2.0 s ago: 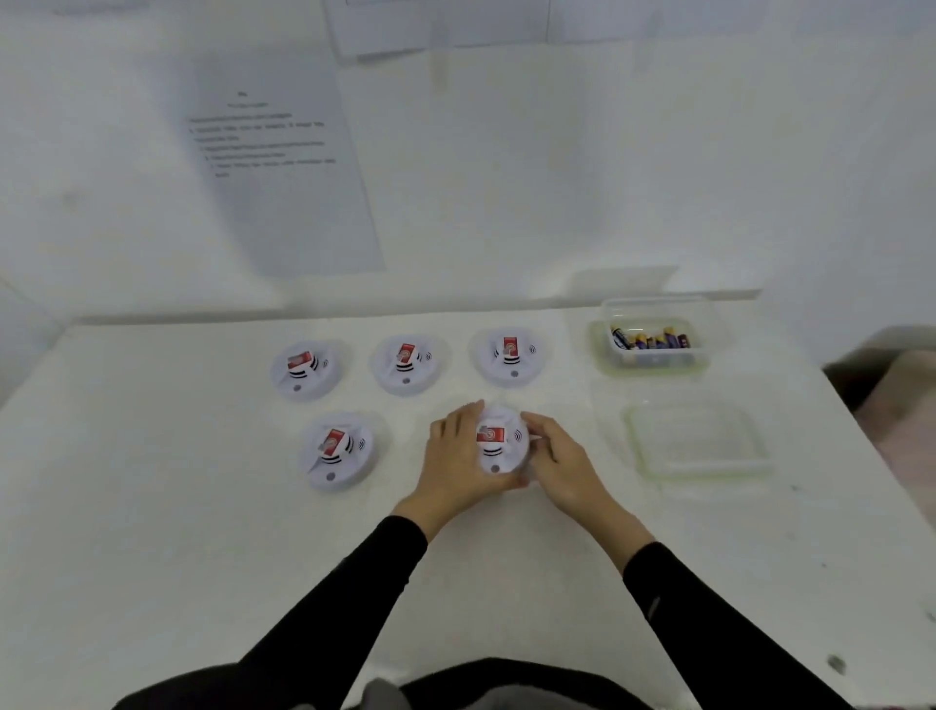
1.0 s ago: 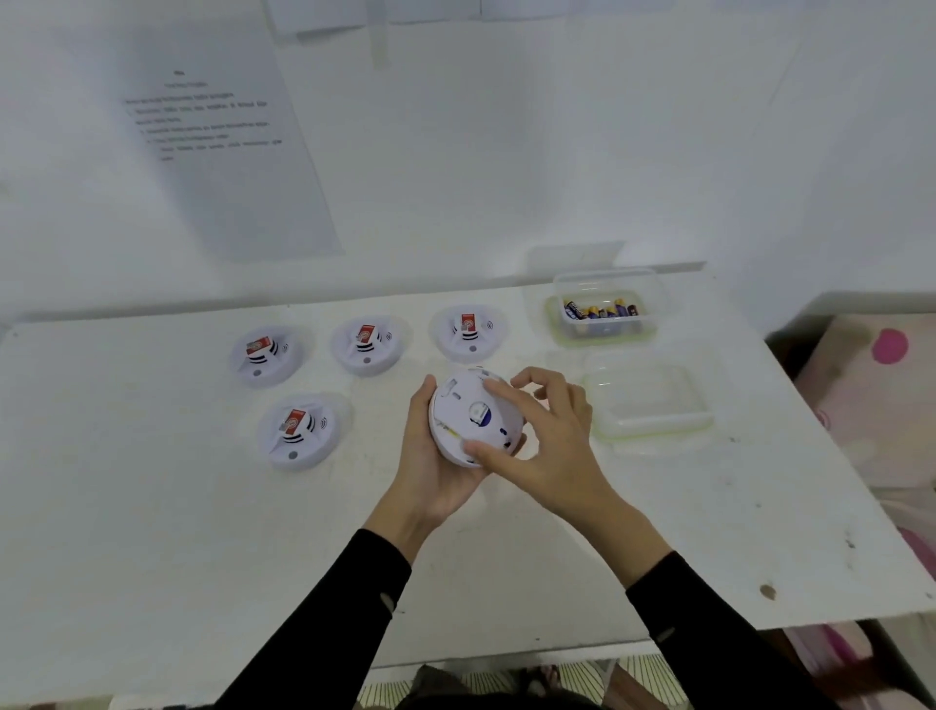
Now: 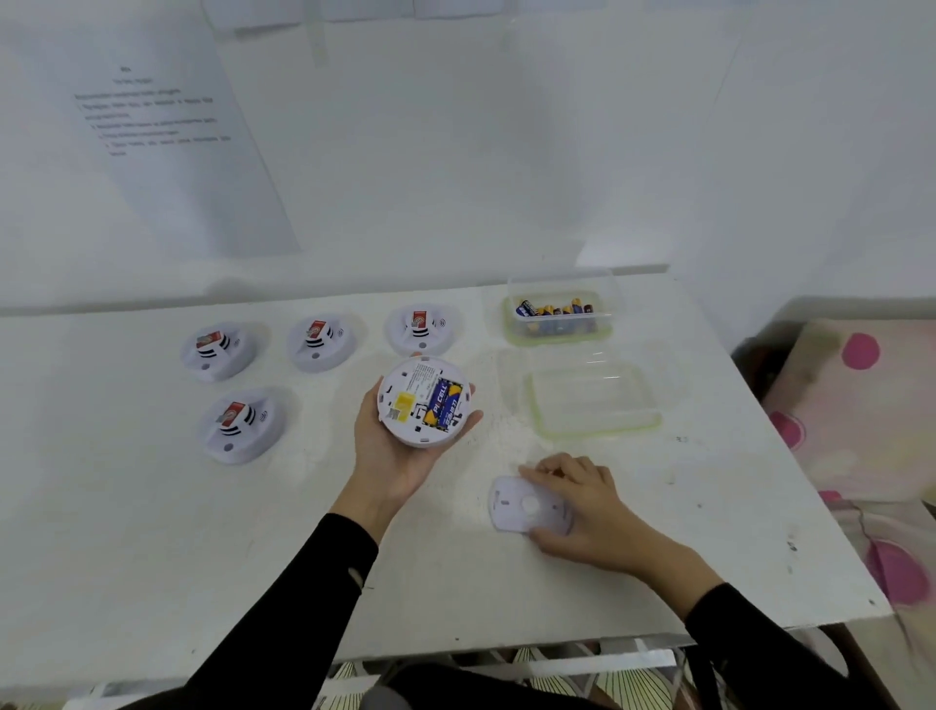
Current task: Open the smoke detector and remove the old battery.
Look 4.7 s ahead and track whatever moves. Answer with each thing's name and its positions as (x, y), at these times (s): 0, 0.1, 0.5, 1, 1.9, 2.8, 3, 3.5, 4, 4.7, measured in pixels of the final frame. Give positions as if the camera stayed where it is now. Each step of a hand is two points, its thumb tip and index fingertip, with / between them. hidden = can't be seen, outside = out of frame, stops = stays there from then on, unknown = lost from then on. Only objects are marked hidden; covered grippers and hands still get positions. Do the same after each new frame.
white round smoke detector: (424, 403) (435, 399) (471, 380) (500, 365) (492, 349) (495, 349) (495, 351) (505, 361) (482, 329) (453, 345)
blue and yellow battery: (450, 405) (461, 403) (496, 389) (519, 378) hidden hidden hidden hidden (592, 382) (581, 404)
blue and yellow battery: (437, 403) (447, 400) (485, 386) (508, 375) (500, 358) (508, 355) (516, 366) (494, 415) (481, 381) (565, 401)
left hand: (399, 379)/(434, 360) (410, 377)/(443, 354) (439, 345)/(475, 335) (462, 331)/(498, 325) (455, 319)/(490, 313) (462, 321)/(507, 321) (464, 322)/(511, 324) (477, 337)/(518, 337) (451, 312)/(488, 307) (422, 319)/(453, 316)
right hand: (529, 533)/(516, 469) (523, 508)/(511, 459) (525, 376)/(508, 370) (535, 348)/(536, 356) (509, 372)/(508, 327) (527, 379)/(503, 366) (524, 372)/(511, 364) (539, 348)/(520, 349) (499, 389)/(507, 379) (555, 371)/(551, 363)

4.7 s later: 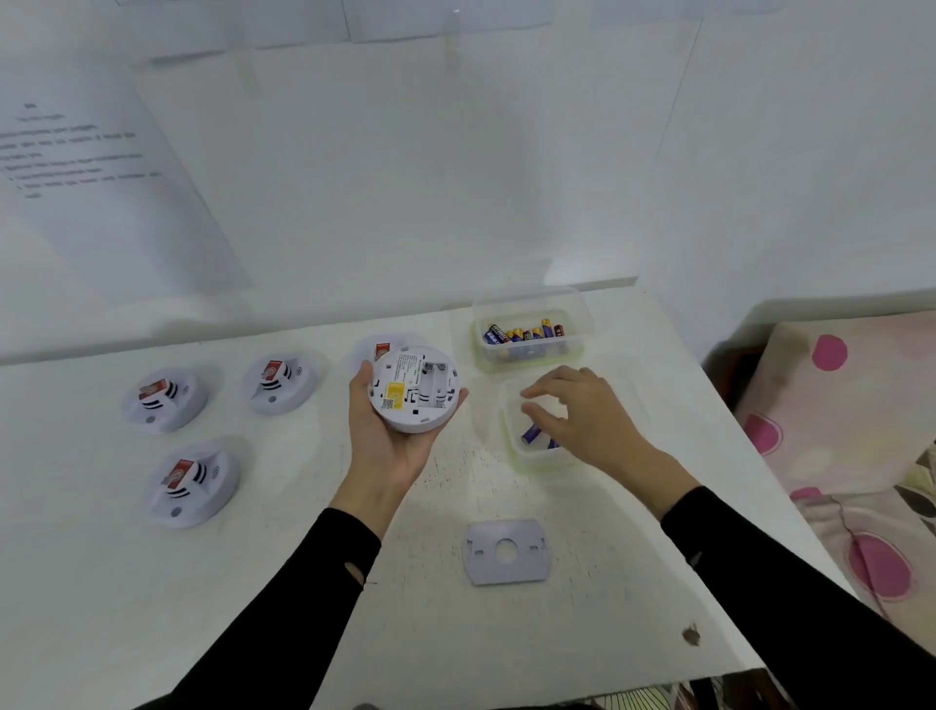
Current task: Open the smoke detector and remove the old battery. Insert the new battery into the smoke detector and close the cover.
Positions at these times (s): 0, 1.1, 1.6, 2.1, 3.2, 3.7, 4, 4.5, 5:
white round smoke detector: (414, 388) (368, 444) (360, 443) stops
white round smoke detector: (192, 483) (192, 483) (176, 480) (185, 458) (463, 414) (444, 398) (460, 396) (470, 397) (481, 388)
white plastic cover plate: (506, 552) (423, 448) stops
white plastic cover plate: hidden hidden hidden (184, 454) (465, 410) (524, 511) (530, 524) stops
black battery: hidden hidden hidden hidden hidden (467, 406) (483, 404) (495, 406) (505, 399)
black battery: hidden hidden hidden hidden hidden (453, 401) (470, 398) (481, 401) (492, 393)
left hand: (381, 360)/(416, 351) (338, 424)/(354, 445) (227, 503)/(161, 455) (149, 422)/(231, 420) (428, 374)/(491, 381) (406, 366)/(459, 369) (427, 364)/(478, 371) (432, 364)/(490, 366) (444, 355)/(493, 344)
right hand: (526, 404)/(522, 395) (406, 485)/(417, 404) (256, 473)/(238, 454) (222, 454)/(224, 431) (449, 447)/(469, 376) (520, 545)/(514, 477) (527, 546)/(520, 500) (498, 413)/(508, 375) (540, 389)/(518, 377)

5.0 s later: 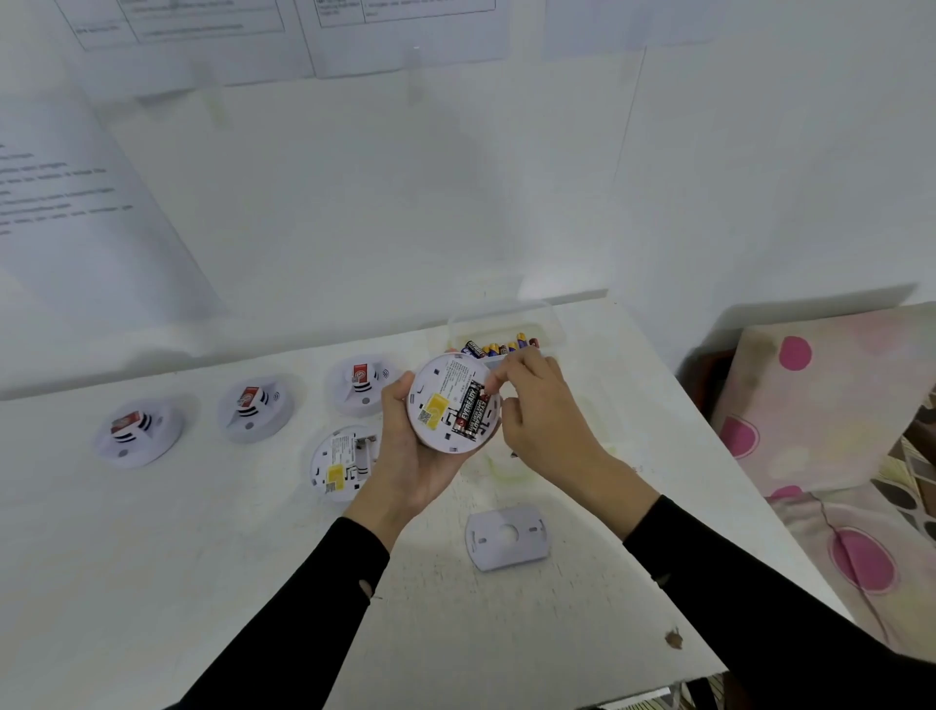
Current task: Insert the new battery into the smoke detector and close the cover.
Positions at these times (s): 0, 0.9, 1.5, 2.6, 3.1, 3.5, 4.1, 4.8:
white round smoke detector: (453, 403) (442, 400) (452, 396) (427, 401) (388, 415) (217, 434) (125, 503) (178, 509)
white plastic cover plate: (506, 537) (506, 537) (506, 537) (506, 537) (497, 542) (339, 575) (210, 511) (226, 515)
black battery: (480, 413) (562, 428) hidden hidden (559, 435) stops
black battery: (467, 407) (455, 402) (466, 396) (524, 413) (513, 435) stops
left hand: (417, 372)/(464, 360) (406, 370)/(458, 372) (415, 366)/(471, 366) (385, 368)/(445, 371) (353, 387)/(399, 379) (190, 424)/(235, 422) (71, 495)/(120, 502) (128, 488)/(151, 511)
right hand: (511, 401)/(491, 390) (558, 409)/(562, 407) (456, 417)/(467, 357) (495, 411)/(496, 415) (498, 560)/(489, 530) (330, 607)/(332, 571) (197, 540)/(208, 476) (212, 539)/(230, 488)

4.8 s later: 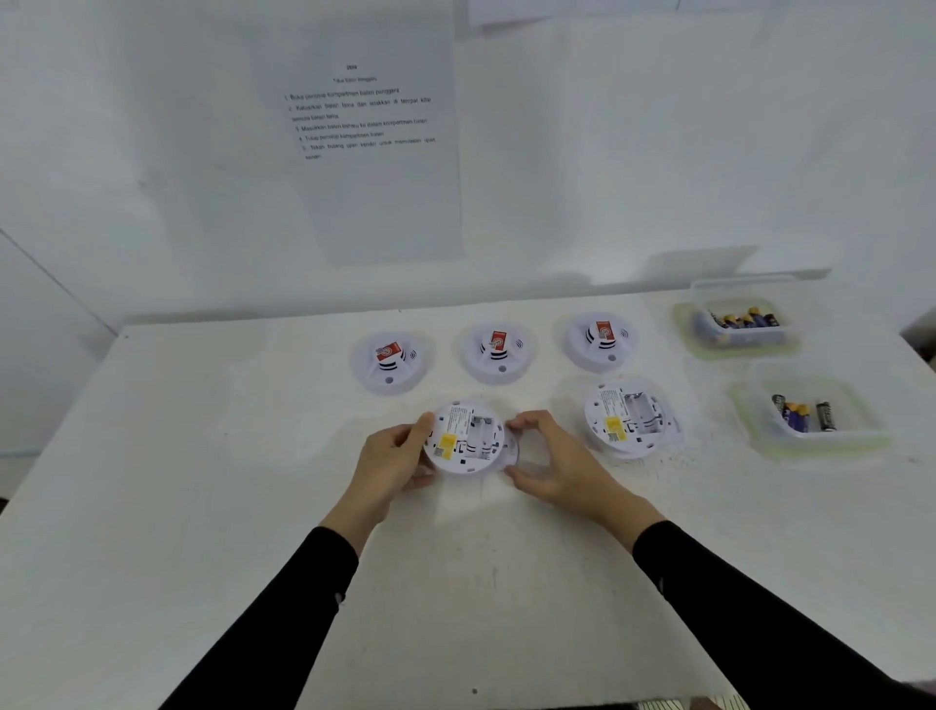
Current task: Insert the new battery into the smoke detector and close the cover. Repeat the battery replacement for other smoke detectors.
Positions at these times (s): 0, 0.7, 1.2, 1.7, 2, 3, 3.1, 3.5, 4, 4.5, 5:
white round smoke detector: (392, 360) (399, 351) (609, 334) (767, 367) (806, 376) (697, 336) (702, 341) (733, 344) (752, 354) (714, 348) (739, 347)
white plastic cover plate: hidden hidden (623, 324) (813, 363) (850, 374) (746, 498) (749, 493) (782, 491) stops
black battery: hidden hidden hidden hidden hidden (724, 337) (731, 342) (764, 350) (785, 361) (807, 391) hidden
black battery: hidden hidden hidden hidden hidden (702, 335) (710, 340) (740, 347) (758, 357) (720, 350) (759, 347)
left hand: (428, 413)/(442, 436) (431, 363)/(364, 331) (570, 293)/(627, 292) (724, 315)/(793, 321) (772, 325)/(834, 339) (678, 300)/(713, 314) (691, 306)/(711, 318) (702, 310)/(756, 309) (731, 311)/(772, 318) (698, 315)/(723, 323) (711, 312)/(762, 319)
right hand: (505, 469)/(511, 424) (537, 429)/(523, 395) (681, 340)/(673, 309) (815, 397)/(787, 323) (845, 411)/(811, 337) (757, 529)/(725, 478) (753, 517)/(719, 467) (834, 344)/(795, 330) (813, 339)/(799, 338) (816, 368)/(824, 366) (791, 367)/(784, 317)

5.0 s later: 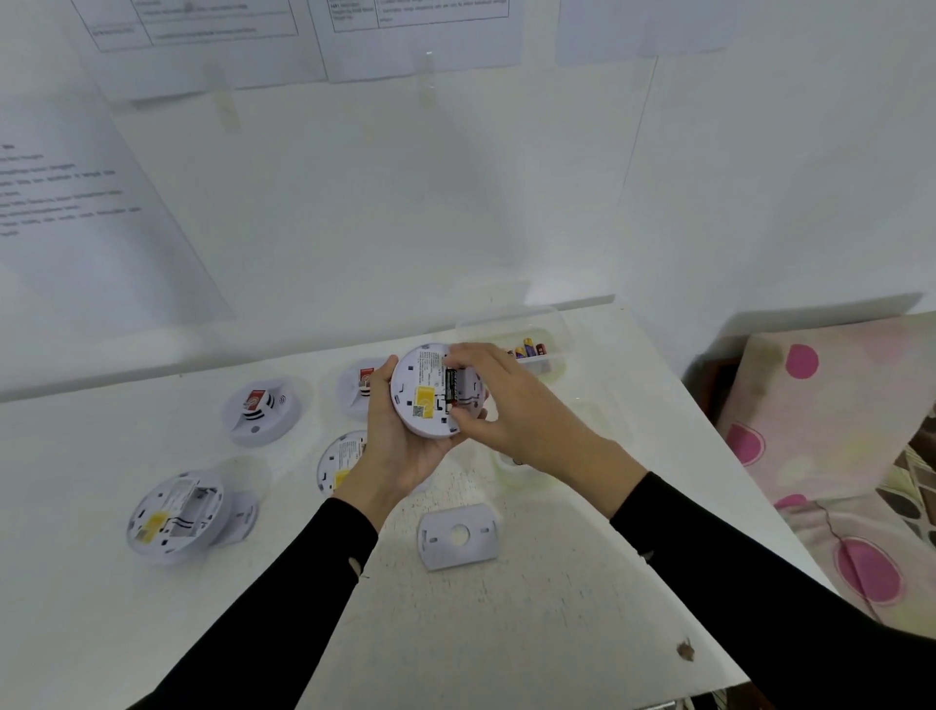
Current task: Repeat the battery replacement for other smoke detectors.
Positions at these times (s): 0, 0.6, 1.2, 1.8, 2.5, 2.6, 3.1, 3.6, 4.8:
white round smoke detector: (436, 389) (438, 398) (420, 388) (356, 401) (61, 395) (64, 398) (135, 424) (147, 426) (136, 426)
white round smoke detector: (260, 410) (260, 410) (260, 410) (260, 410) (260, 410) (260, 410) (258, 410) (255, 411) (447, 407)
white plastic cover plate: (458, 536) (458, 536) (458, 536) (448, 540) (124, 438) (137, 435) (193, 432) stops
black battery: (450, 388) (459, 395) (521, 420) (510, 437) hidden hidden hidden hidden hidden
left hand: (399, 358)/(455, 359) (402, 364)/(461, 367) (386, 359)/(442, 364) (320, 371)/(382, 375) (6, 386)/(42, 395) (11, 397)/(41, 409) (94, 417)/(116, 427) (99, 418)/(120, 430) (407, 357)/(466, 369)
right hand: (454, 409)/(447, 359) (464, 410)/(446, 371) (535, 402)/(536, 398) (457, 565)/(448, 527) (122, 460)/(133, 418) (130, 457)/(143, 417) (184, 420)/(194, 384) (228, 447)/(254, 372) (427, 429)/(445, 363)

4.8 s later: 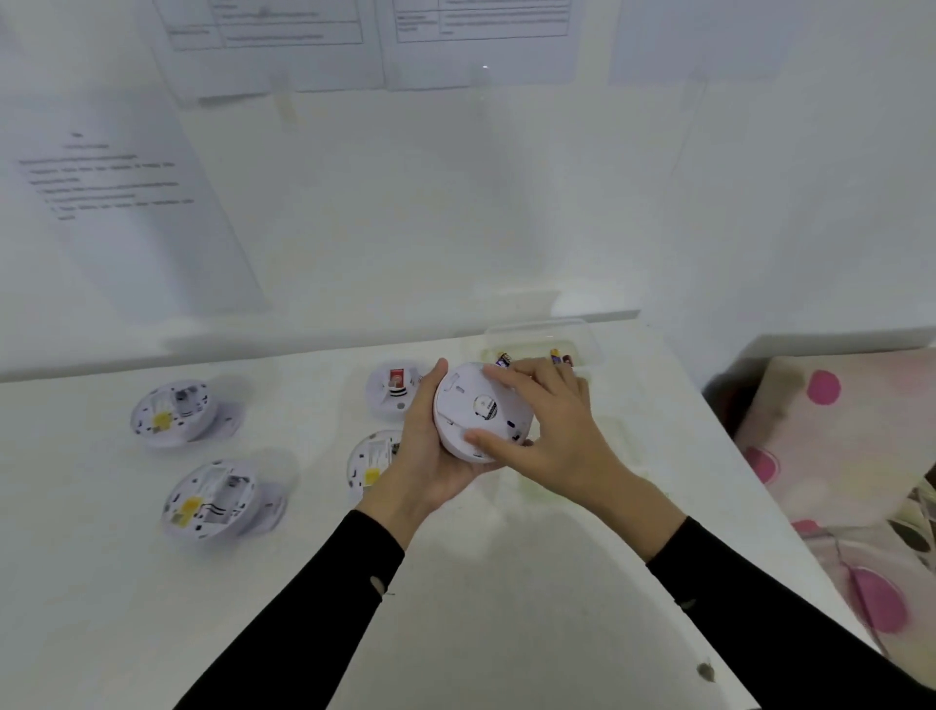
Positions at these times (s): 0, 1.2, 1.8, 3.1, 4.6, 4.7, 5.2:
white round smoke detector: (481, 413) (443, 397) (476, 402) (488, 396) (445, 385) (418, 385) (252, 345)
white plastic cover plate: (484, 408) (498, 549) (498, 549) (498, 549) (491, 547) (486, 540) (310, 387)
blue and yellow battery: hidden (469, 408) (500, 415) hidden hidden hidden hidden
black battery: hidden (456, 402) (488, 409) (505, 399) hidden hidden hidden
left hand: (447, 362)/(504, 377) (409, 360)/(464, 361) (445, 361)/(492, 362) (461, 358)/(509, 366) (416, 351)/(458, 358) (395, 358)/(431, 357) (214, 332)/(244, 336)
right hand: (468, 435)/(485, 370) (497, 487)/(491, 475) (531, 401)/(512, 399) (504, 423)/(507, 376) (494, 582)/(486, 540) (487, 573)/(475, 528) (314, 409)/(316, 377)

